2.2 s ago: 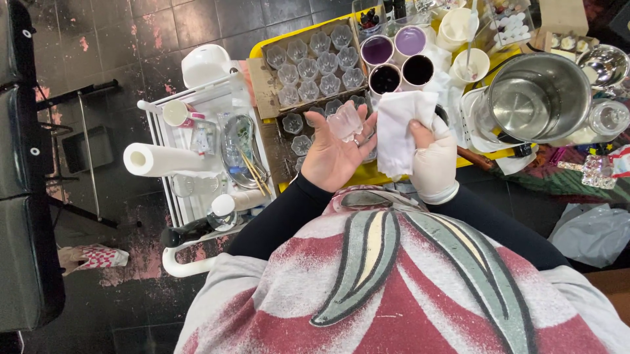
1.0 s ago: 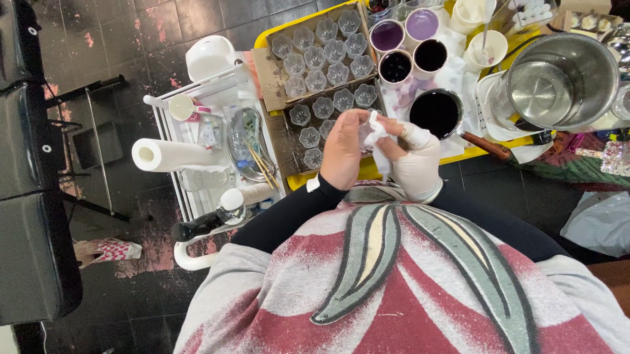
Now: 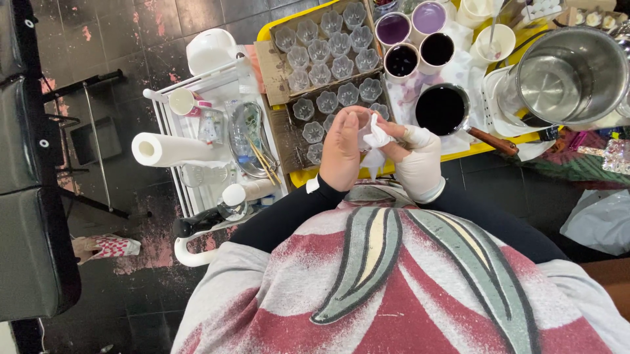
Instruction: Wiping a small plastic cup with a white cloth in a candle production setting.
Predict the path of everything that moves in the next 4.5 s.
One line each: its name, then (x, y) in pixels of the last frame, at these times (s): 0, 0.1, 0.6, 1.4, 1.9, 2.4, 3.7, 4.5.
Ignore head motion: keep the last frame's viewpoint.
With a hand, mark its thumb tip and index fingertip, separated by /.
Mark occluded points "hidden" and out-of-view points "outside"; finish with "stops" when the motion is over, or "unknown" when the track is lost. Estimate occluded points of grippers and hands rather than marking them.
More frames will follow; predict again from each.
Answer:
white cloth: (376, 140) (376, 136) (373, 134) (384, 134) (388, 124) (395, 111) (359, 135) (413, 125)
small clear plastic cup: (362, 128) (363, 128) (361, 130) (365, 129) (372, 133) (377, 132) hidden (360, 120)
left hand: (349, 116)/(369, 115) (354, 117)/(370, 114) (348, 113)/(367, 110) (343, 114)/(368, 112) (348, 118)/(374, 116) (365, 120)/(382, 121) (330, 114)/(372, 114) (334, 107)/(371, 107)
right hand: (378, 140)/(376, 125) (377, 135)/(377, 122) (371, 140)/(374, 124) (377, 136)/(378, 112) (384, 116)/(381, 103) (390, 102)/(384, 99) (378, 150)/(364, 111) (432, 112)/(442, 73)

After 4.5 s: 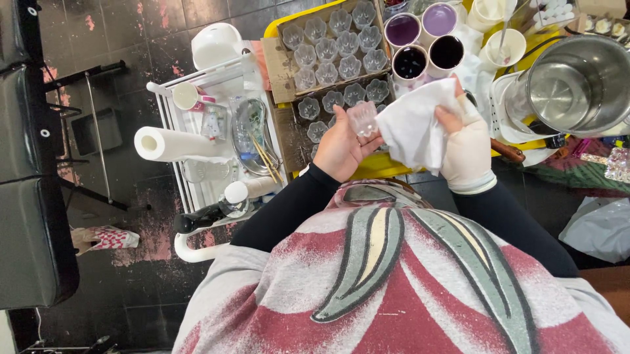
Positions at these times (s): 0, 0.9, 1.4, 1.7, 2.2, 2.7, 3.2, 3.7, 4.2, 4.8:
white cloth: (415, 126) (379, 115) (380, 134) (382, 133) (414, 120) (400, 103) (384, 118) (382, 129) (383, 97) (407, 99)
small clear plastic cup: (362, 120) hidden hidden hidden (364, 120) (353, 126) (373, 146) hidden hidden (338, 116)
left hand: (336, 106)/(373, 107) (368, 125)/(371, 109) (365, 126)/(378, 108) (352, 114)/(373, 102) (353, 109)/(361, 99) (382, 134)/(357, 106) (390, 154)/(380, 128) (339, 101)/(355, 96) (356, 106)/(356, 91) (309, 102)/(342, 92)
right hand: (434, 113)/(446, 75) (379, 137)/(378, 110) (372, 160)/(365, 137) (384, 151)/(376, 139) (446, 96)/(398, 92) (401, 107)/(429, 75) (410, 110)/(392, 109) (359, 163)/(359, 147) (376, 129)/(360, 138) (417, 120)/(406, 109)

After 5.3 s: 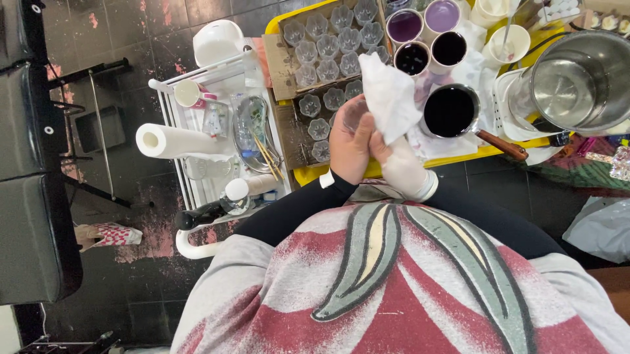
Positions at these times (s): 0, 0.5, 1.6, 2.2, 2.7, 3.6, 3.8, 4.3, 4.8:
white cloth: (390, 96) (375, 116) (414, 110) (388, 116) (381, 126) (388, 152) (388, 150) (421, 120) (427, 129)
small clear plastic cup: (354, 116) (341, 115) (341, 116) hidden hidden (336, 119) stops
left hand: (369, 116)/(366, 98) (363, 119)/(332, 104) (351, 125)/(333, 96) (367, 131)/(330, 81) (359, 140)/(302, 92) (372, 152)/(373, 140) (381, 145)/(382, 133) (358, 124)/(348, 110) (364, 123)/(340, 111)
right hand: (374, 134)/(364, 115) (393, 122)/(369, 114) (457, 109)/(431, 95) (415, 115)/(402, 106) (406, 117)/(420, 101) (408, 155)/(409, 148) (401, 157)/(403, 144) (423, 116)/(429, 101) (427, 130)/(432, 115)

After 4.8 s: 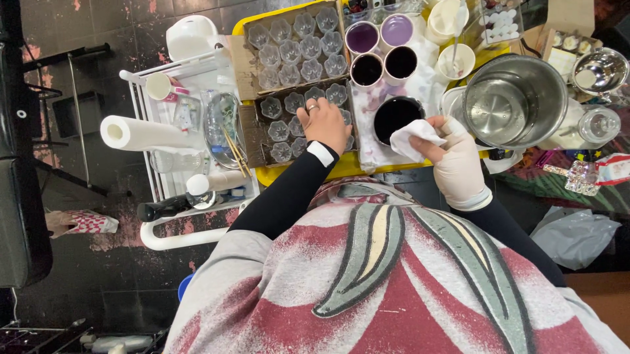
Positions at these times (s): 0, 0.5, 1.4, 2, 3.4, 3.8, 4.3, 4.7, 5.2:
white cloth: (413, 139) (418, 135) (345, 145) (342, 138) (354, 92) (349, 106) (348, 108) (379, 94) (368, 114)
small clear plastic cup: (344, 117) (335, 112) (335, 121) (340, 122) (347, 103) (347, 107) (346, 112) (345, 116) (350, 116)
left hand: (351, 129)/(328, 116) (345, 123)/(327, 105) (309, 110)/(338, 102) (314, 111)/(350, 103) (334, 97)/(347, 82) (324, 93)/(348, 89) (332, 99)/(355, 93) (326, 104)/(344, 92) (346, 101)/(362, 77)
right hand: (413, 140)/(418, 126) (414, 138)/(420, 125) (365, 151)/(345, 146) (358, 152)/(338, 147) (366, 113)/(354, 82) (363, 134)/(342, 117) (362, 129)/(343, 107) (382, 101)/(377, 77) (378, 136)/(365, 115)

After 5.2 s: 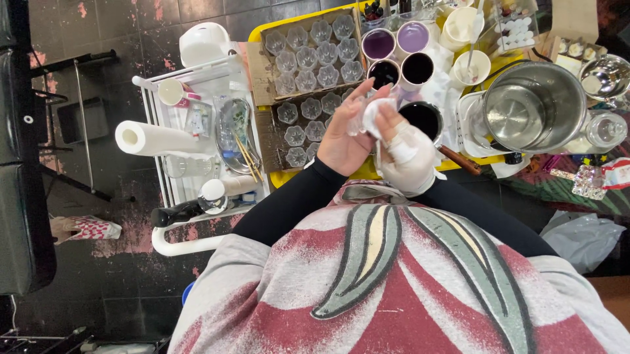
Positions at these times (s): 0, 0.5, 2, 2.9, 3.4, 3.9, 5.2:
white cloth: (376, 118) (372, 120) (360, 124) (424, 104) (366, 129) (409, 129) (414, 111)
small clear plastic cup: (358, 120) (353, 120) (353, 113) (364, 120) (355, 122) (347, 124) (372, 127)
left hand: (354, 106)/(370, 82) (363, 122)/(372, 86) (328, 102)/(362, 93) (343, 105)/(370, 93) (339, 110)/(377, 104) (334, 111)/(353, 96) (383, 139)/(373, 101)
right hand: (385, 139)/(373, 119) (379, 132)/(373, 111) (374, 146)/(358, 144) (434, 110)/(438, 88) (383, 152)/(366, 145) (413, 131)/(409, 122) (417, 121)/(417, 104)

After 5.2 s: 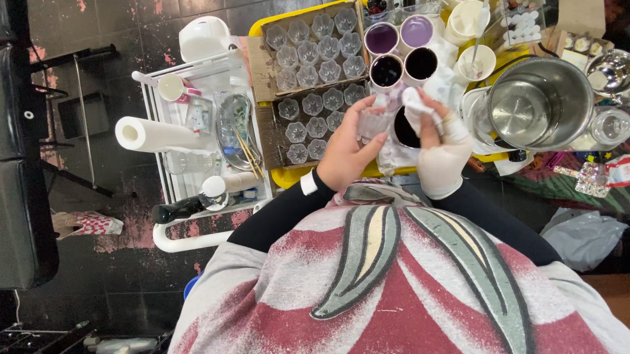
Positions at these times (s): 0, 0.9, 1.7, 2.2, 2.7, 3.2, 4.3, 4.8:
white cloth: (415, 108) (398, 113) (405, 116) (435, 135) (440, 145) (434, 146) (424, 124) (363, 136)
small clear plastic cup: (372, 125) (364, 147) (362, 146) (367, 120) (363, 118) (363, 118) hidden hidden
small clear plastic cup: hidden hidden hidden hidden hidden hidden (372, 131) (346, 126)
left hand: (384, 137)/(374, 98) (369, 157)/(377, 129) (371, 159)/(376, 129) (371, 131)/(369, 97) (368, 132)/(354, 96) (371, 154)/(352, 141) (364, 141)/(372, 121) (318, 121)/(355, 103)
right hand: (418, 119)/(418, 101) (416, 128)/(395, 116) (419, 133)/(412, 101) (444, 138)/(458, 111) (448, 150)/(458, 124) (443, 150)/(451, 125) (437, 128)/(437, 120) (373, 151)/(360, 130)

